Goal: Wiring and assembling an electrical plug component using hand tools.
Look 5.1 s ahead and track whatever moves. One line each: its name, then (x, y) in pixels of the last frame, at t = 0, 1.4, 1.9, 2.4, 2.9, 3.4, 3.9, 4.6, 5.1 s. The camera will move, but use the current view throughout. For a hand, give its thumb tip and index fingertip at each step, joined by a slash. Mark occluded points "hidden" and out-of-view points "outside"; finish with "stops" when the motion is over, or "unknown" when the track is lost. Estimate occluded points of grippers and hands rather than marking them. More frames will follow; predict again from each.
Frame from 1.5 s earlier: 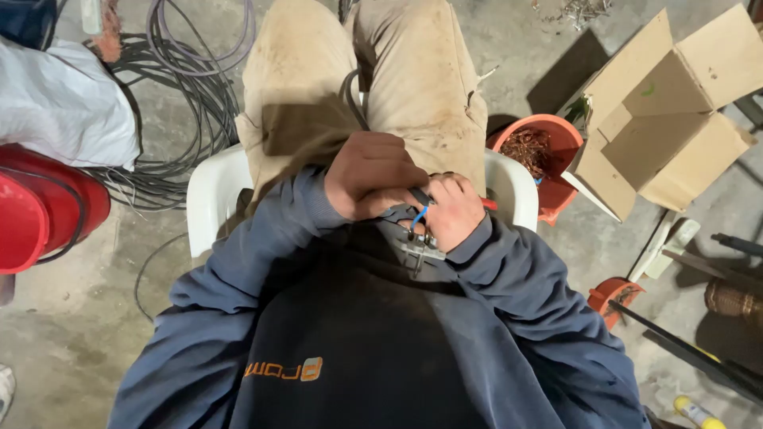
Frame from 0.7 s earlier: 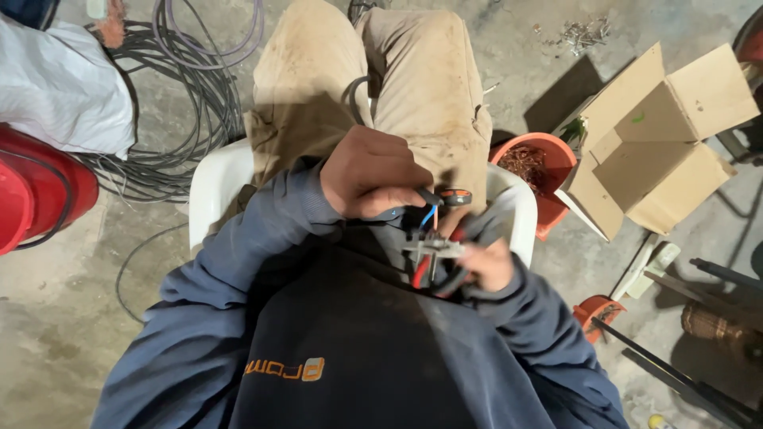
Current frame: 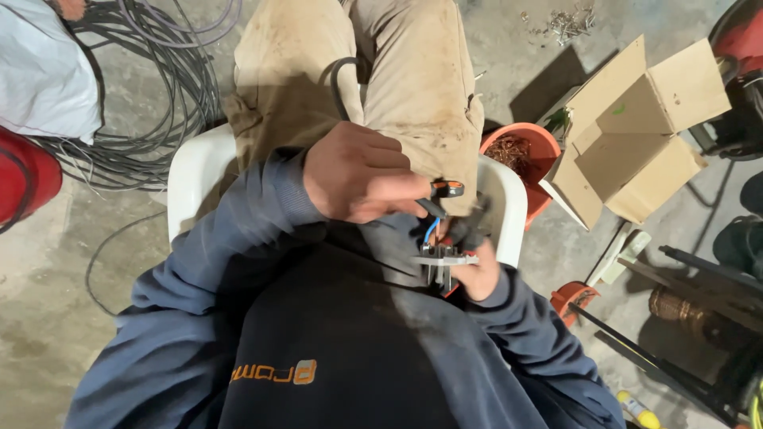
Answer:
grey electrical plug on black cable: (445, 259) (444, 260) (448, 254) (454, 263) (452, 269) (447, 275) (438, 263) (452, 219) (444, 144)
cutting pliers with red and black handles: (467, 238) (497, 216) (465, 228) (470, 213) (464, 205) (461, 208) (460, 210) (490, 194) (498, 169)
left hand: (411, 211)/(421, 190) (410, 219)/(407, 196) (414, 208)/(419, 194) (421, 224)/(422, 203) (423, 231)/(411, 208) (424, 239)/(415, 216) (417, 230)/(409, 212) (404, 199)/(391, 186) (424, 186)/(392, 191)
right hand: (440, 259)/(443, 232) (470, 229)/(469, 196) (444, 232)/(421, 207) (459, 215)/(469, 168) (446, 212)/(460, 152) (457, 214)/(450, 163) (454, 199)/(460, 172) (451, 196)/(466, 170) (443, 180)/(433, 156)

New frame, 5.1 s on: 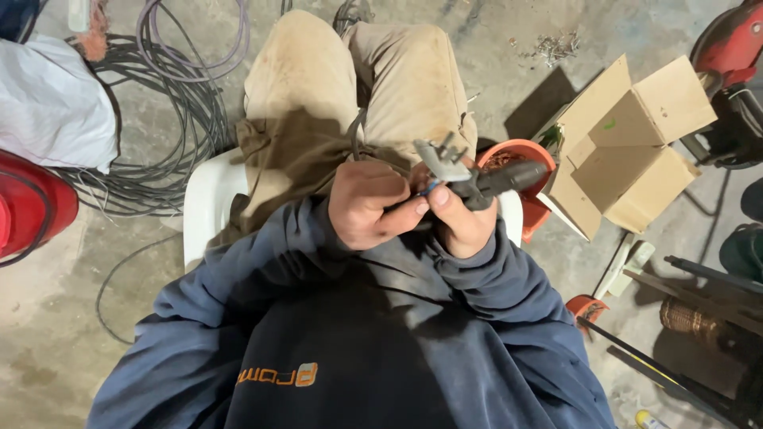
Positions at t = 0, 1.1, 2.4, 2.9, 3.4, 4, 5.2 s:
grey electrical plug on black cable: (441, 161) (424, 154) (418, 132) stops
cutting pliers with red and black handles: (491, 184) (464, 165) (462, 159) (463, 155) (460, 157) stops
left hand: (423, 201)/(393, 205) (412, 181)/(398, 176) (409, 148)/(408, 115) (403, 147)/(411, 96) (399, 147)/(411, 103) (400, 155)/(415, 101) (402, 155)/(410, 117)
right hand: (441, 194)/(431, 173) (423, 171)/(435, 145) (421, 154)/(438, 137) (419, 159)/(450, 134) (413, 155)/(443, 132) (418, 160)/(442, 135) (419, 154)/(443, 126)

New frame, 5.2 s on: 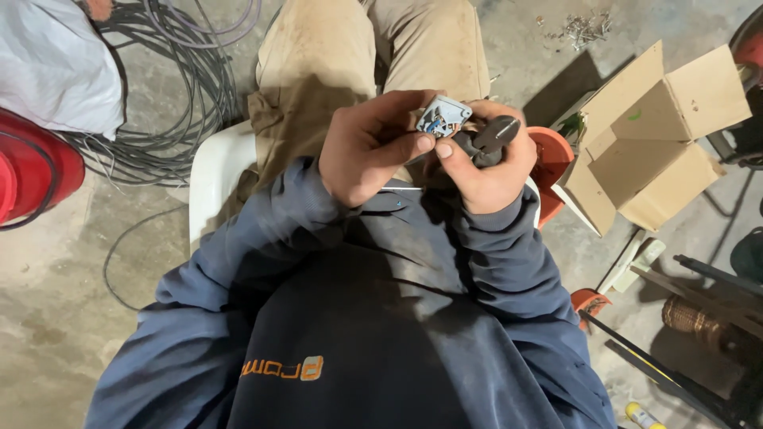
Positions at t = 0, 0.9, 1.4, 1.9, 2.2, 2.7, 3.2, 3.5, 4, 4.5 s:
grey electrical plug on black cable: (442, 118) (442, 121) (442, 126) (434, 112) (444, 104) (448, 114) (443, 103) (423, 83) (401, 82) (390, 86)
cutting pliers with red and black handles: (485, 144) (477, 144) (482, 147) (476, 144) (475, 136) (477, 143) (475, 133) (446, 213) (378, 246) (407, 256)
screwdriver with grey and orange handle: hidden hidden hidden (416, 198) (416, 198) (416, 198) (416, 198) (416, 198) (416, 198) (443, 192)
left hand: (427, 140)/(437, 98) (424, 133)/(430, 109) (431, 154)/(439, 106) (415, 136)/(419, 90) (419, 150)/(434, 84) (424, 142)/(441, 89) (426, 150)/(429, 77) (408, 123)/(403, 59) (406, 116)/(399, 53) (394, 118)/(395, 77)
right hand: (444, 139)/(472, 109) (443, 143)/(453, 123) (450, 144)/(462, 128) (447, 144)/(450, 118) (444, 135)/(453, 113) (440, 141)/(463, 121) (442, 127)/(453, 105) (428, 219)/(438, 193) (388, 282)/(379, 239) (431, 220)/(429, 208)

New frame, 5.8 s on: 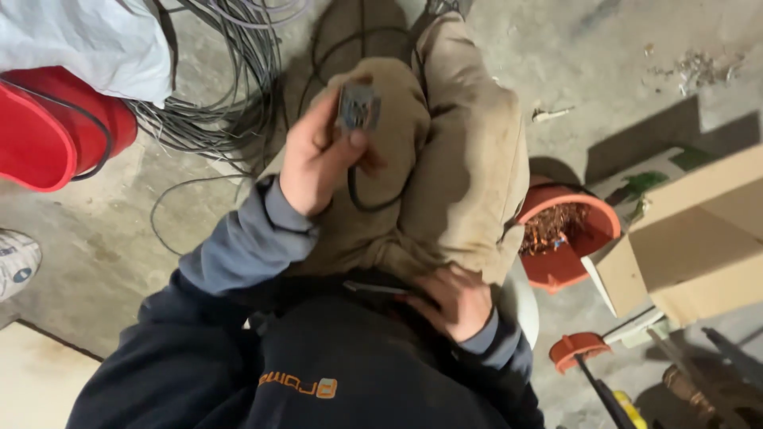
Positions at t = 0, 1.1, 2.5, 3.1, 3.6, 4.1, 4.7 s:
grey electrical plug on black cable: (356, 107) (234, 158) (264, 184) (320, 68) (296, 79) (276, 88) (222, 55)
screwdriver with grey and orange handle: (405, 292) (435, 260) (451, 284) hidden hidden hidden (433, 260)
small grey plastic cable clamp: hidden (520, 97) (520, 97) hidden hidden (506, 81) (574, 159)
left hand: (360, 136)/(362, 81) (322, 178)/(312, 125) (326, 258)/(352, 194) (353, 182)/(369, 166) unknown
right hand: (412, 303)/(416, 281) (405, 260)/(409, 238) (428, 311)/(433, 275) (490, 97)/(498, 86) (467, 108)/(471, 90) (486, 97)/(502, 82) (517, 200)/(566, 168)

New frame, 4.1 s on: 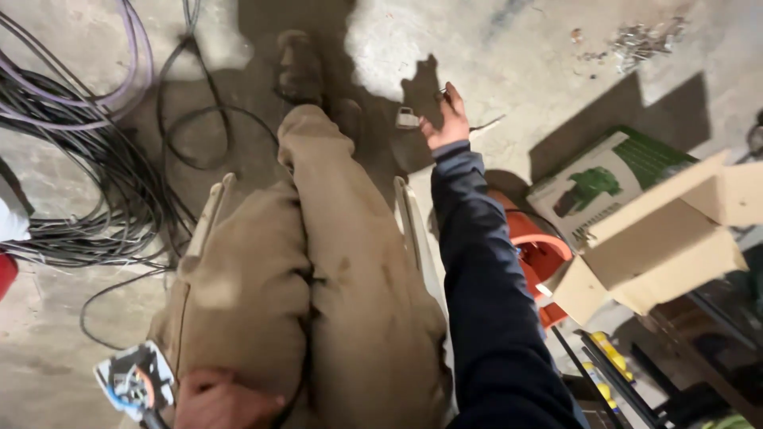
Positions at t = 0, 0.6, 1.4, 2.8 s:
grey electrical plug on black cable: (136, 379) outside outside outside
small grey plastic cable clamp: (442, 98) outside hidden outside
left hand: (254, 409)/(254, 393) outside outside outside
right hand: (424, 117)/(439, 92) outside outside outside

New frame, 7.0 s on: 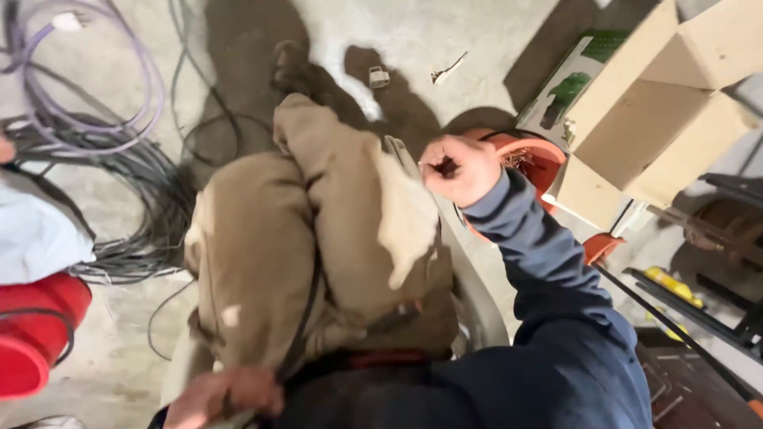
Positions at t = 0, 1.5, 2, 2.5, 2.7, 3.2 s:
grey electrical plug on black cable: hidden (332, 406) (328, 393) (330, 365) (322, 368) (303, 417)
small grey plastic cable clamp: hidden hidden (304, 375) (304, 362) (307, 376) (313, 412)
right hand: (422, 174)/(428, 169) (370, 383)/(355, 381) (365, 374)/(358, 368) (357, 376)/(346, 374) (364, 371)/(352, 371) (320, 384)/(313, 383)

